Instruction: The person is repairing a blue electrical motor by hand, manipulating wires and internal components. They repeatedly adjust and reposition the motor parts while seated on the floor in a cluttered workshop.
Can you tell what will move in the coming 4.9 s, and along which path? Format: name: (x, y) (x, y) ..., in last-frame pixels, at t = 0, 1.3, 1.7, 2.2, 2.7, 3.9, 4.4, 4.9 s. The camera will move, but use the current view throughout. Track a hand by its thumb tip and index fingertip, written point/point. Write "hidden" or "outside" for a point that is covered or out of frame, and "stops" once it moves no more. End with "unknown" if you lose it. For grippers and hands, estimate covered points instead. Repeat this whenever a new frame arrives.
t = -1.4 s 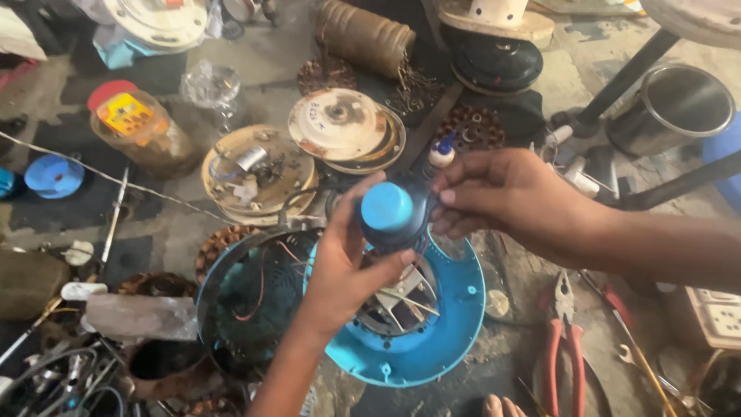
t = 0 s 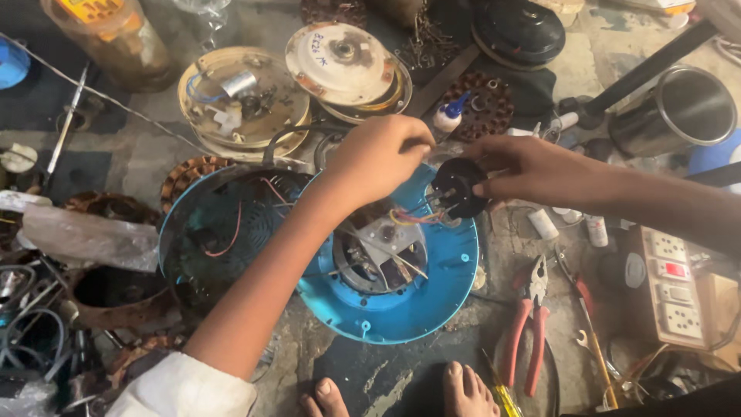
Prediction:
black rotary switch with blue knob: (460, 189) (461, 181) (460, 178) (461, 174) (461, 183) (462, 180) (443, 193) (442, 200)
left hand: (422, 153)/(427, 142) (425, 167)/(445, 164) (443, 170)/(448, 151) (440, 171)/(448, 148) (437, 155)/(459, 145) (446, 162)/(448, 151) (438, 176)/(451, 164) (441, 186)/(451, 171)
right hand: (481, 190)/(462, 167) (484, 190)/(459, 159) (484, 189)/(462, 150) (467, 218)/(467, 198) (460, 214)/(471, 195) (466, 218)/(478, 195) (463, 215)/(477, 197) (461, 218)/(471, 198)

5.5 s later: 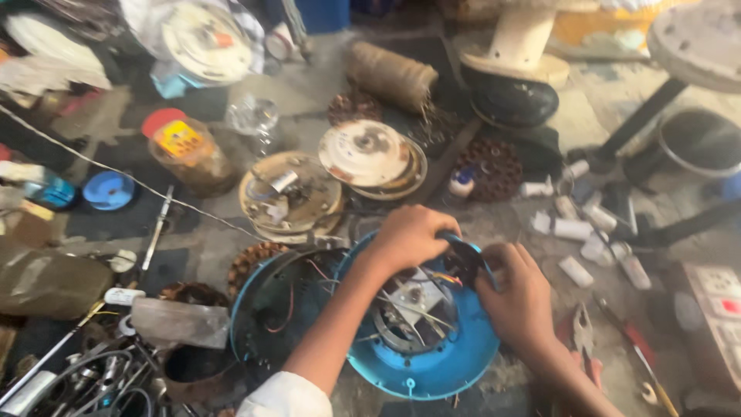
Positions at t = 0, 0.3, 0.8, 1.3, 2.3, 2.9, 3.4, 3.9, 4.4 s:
black rotary switch with blue knob: (461, 259) (462, 264) (462, 266) (451, 261) (442, 248) (446, 245) (441, 249) (447, 250) (443, 243)
blue round housing with motor: (419, 314) (418, 317) (421, 319) (441, 340) (431, 319) (439, 316) (437, 315) (441, 316) (435, 309)
left hand: (444, 243)/(456, 232) (447, 250)/(455, 240) (444, 251)/(454, 241) (429, 250)/(432, 241) (417, 246)/(426, 228) (419, 247)/(428, 225) (431, 246)/(425, 229) (428, 245)/(426, 225) (423, 239)/(426, 226)
right hand: (479, 272)/(485, 256) (477, 281)/(489, 267) (475, 276)/(487, 267) (472, 266)/(474, 251) (465, 253)/(463, 231) (454, 249)/(464, 227) (458, 249)/(465, 230) (463, 246)/(469, 224) (453, 247)/(467, 217)

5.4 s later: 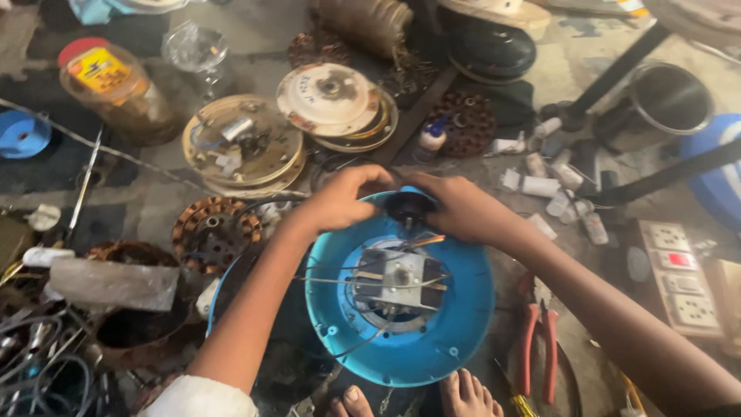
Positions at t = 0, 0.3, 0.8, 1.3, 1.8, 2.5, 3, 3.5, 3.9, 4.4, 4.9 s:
black rotary switch with blue knob: (409, 206) (404, 207) (398, 207) (398, 210) (397, 198) (399, 207) (401, 208) (404, 211) (407, 215) (392, 208) (398, 206)
blue round housing with motor: (399, 288) (397, 289) (398, 291) (400, 296) (390, 275) (387, 288) (386, 288) (386, 291) (382, 291) (386, 291) (395, 287)
left hand: (372, 211)/(391, 187) (375, 212)/(390, 189) (364, 212)/(378, 196) (370, 212)/(379, 202) (371, 205)/(372, 199) (374, 205)/(374, 198) (370, 202)/(378, 198) (374, 201)/(376, 195) (377, 201)/(379, 199) (369, 209)/(377, 196) (373, 204)/(382, 191)
right hand: (430, 218)/(401, 175) (427, 218)/(394, 183) (424, 219)/(402, 185) (424, 219)/(401, 190) (439, 191)/(424, 182) (437, 228)/(431, 221) (436, 224)/(430, 225) (436, 226)/(433, 227) (439, 232)/(429, 223) (432, 226)/(427, 218) (422, 219)/(420, 197)

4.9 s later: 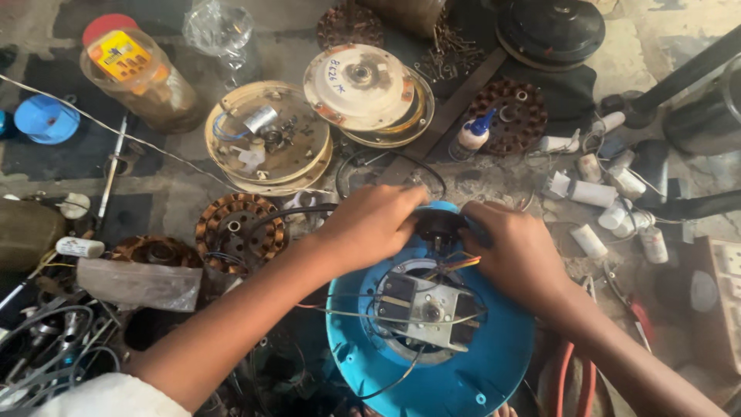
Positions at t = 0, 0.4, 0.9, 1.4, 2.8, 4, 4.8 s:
black rotary switch with blue knob: (438, 225) (439, 228) (439, 227) (439, 233) (452, 230) (454, 237) (452, 242)
left hand: (409, 222)/(421, 207) (397, 226)/(412, 201) (408, 230)/(414, 207) (411, 223)/(421, 207) (414, 226)/(426, 215) (408, 228)/(419, 213) (416, 226)/(436, 206)
right hand: (465, 239)/(464, 214) (463, 243)/(469, 220) (425, 224)/(430, 202) (442, 231)/(453, 221) (447, 232)/(442, 219) (448, 231)/(461, 220) (438, 230)/(423, 212)

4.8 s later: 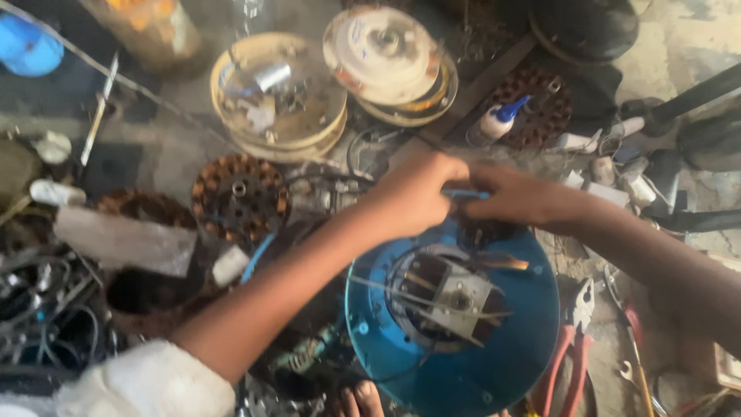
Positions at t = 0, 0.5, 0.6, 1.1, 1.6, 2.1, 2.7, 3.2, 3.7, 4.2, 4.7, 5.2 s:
black rotary switch with blue knob: (479, 224) (481, 209) (479, 208) (478, 209) (478, 214) (478, 218) (482, 210) (487, 210) (484, 214) (484, 217) (483, 215) (491, 218)
blue round housing with motor: (453, 306) (445, 290) (442, 288) (437, 297) (445, 302) (446, 305) (441, 293) (449, 294) stops
left hand: (447, 202)/(471, 183) (453, 195)/(468, 178) (456, 195)/(462, 182) (461, 196)/(462, 180) (456, 204)/(467, 188) (474, 210)/(471, 194) (471, 199)/(474, 184) (466, 201)/(485, 185) (473, 206)/(477, 186) (459, 207)/(467, 183) (463, 201)/(470, 183) (462, 208)/(467, 187)
right hand: (466, 209)/(448, 189) (507, 206)/(480, 188) (504, 213)/(480, 190) (490, 207)/(466, 191) (498, 217)/(464, 193) (489, 208)/(469, 193) (493, 230)/(500, 220) (508, 227)/(514, 211) (507, 232)/(513, 214) (481, 220)/(480, 198) (478, 213)/(473, 196) (514, 207)/(496, 187)

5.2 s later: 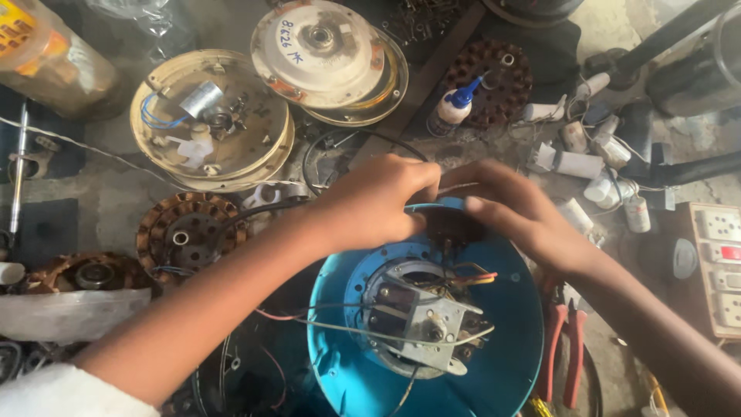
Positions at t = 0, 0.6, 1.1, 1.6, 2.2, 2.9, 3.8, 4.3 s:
black rotary switch with blue knob: (452, 225) (450, 223) (433, 219) (451, 225) (451, 224) (427, 223) (439, 221) (431, 235)
blue round housing with motor: (425, 321) (420, 324) (407, 321) (415, 322) (411, 312) (403, 323) (420, 319) (424, 321)
left hand: (419, 221)/(420, 197) (408, 213)/(414, 207) (406, 217)/(423, 199) (458, 221)/(458, 205) (438, 197)/(452, 199) (388, 217)/(401, 206) (405, 223)/(426, 207) (406, 224)/(406, 206)
right hand: (473, 209)/(451, 188) (475, 245)/(475, 225) (500, 250)/(481, 227) (494, 253)/(467, 212) (488, 247)/(466, 215) (449, 240)/(468, 236) (459, 244)/(467, 230) (419, 224)/(415, 210)

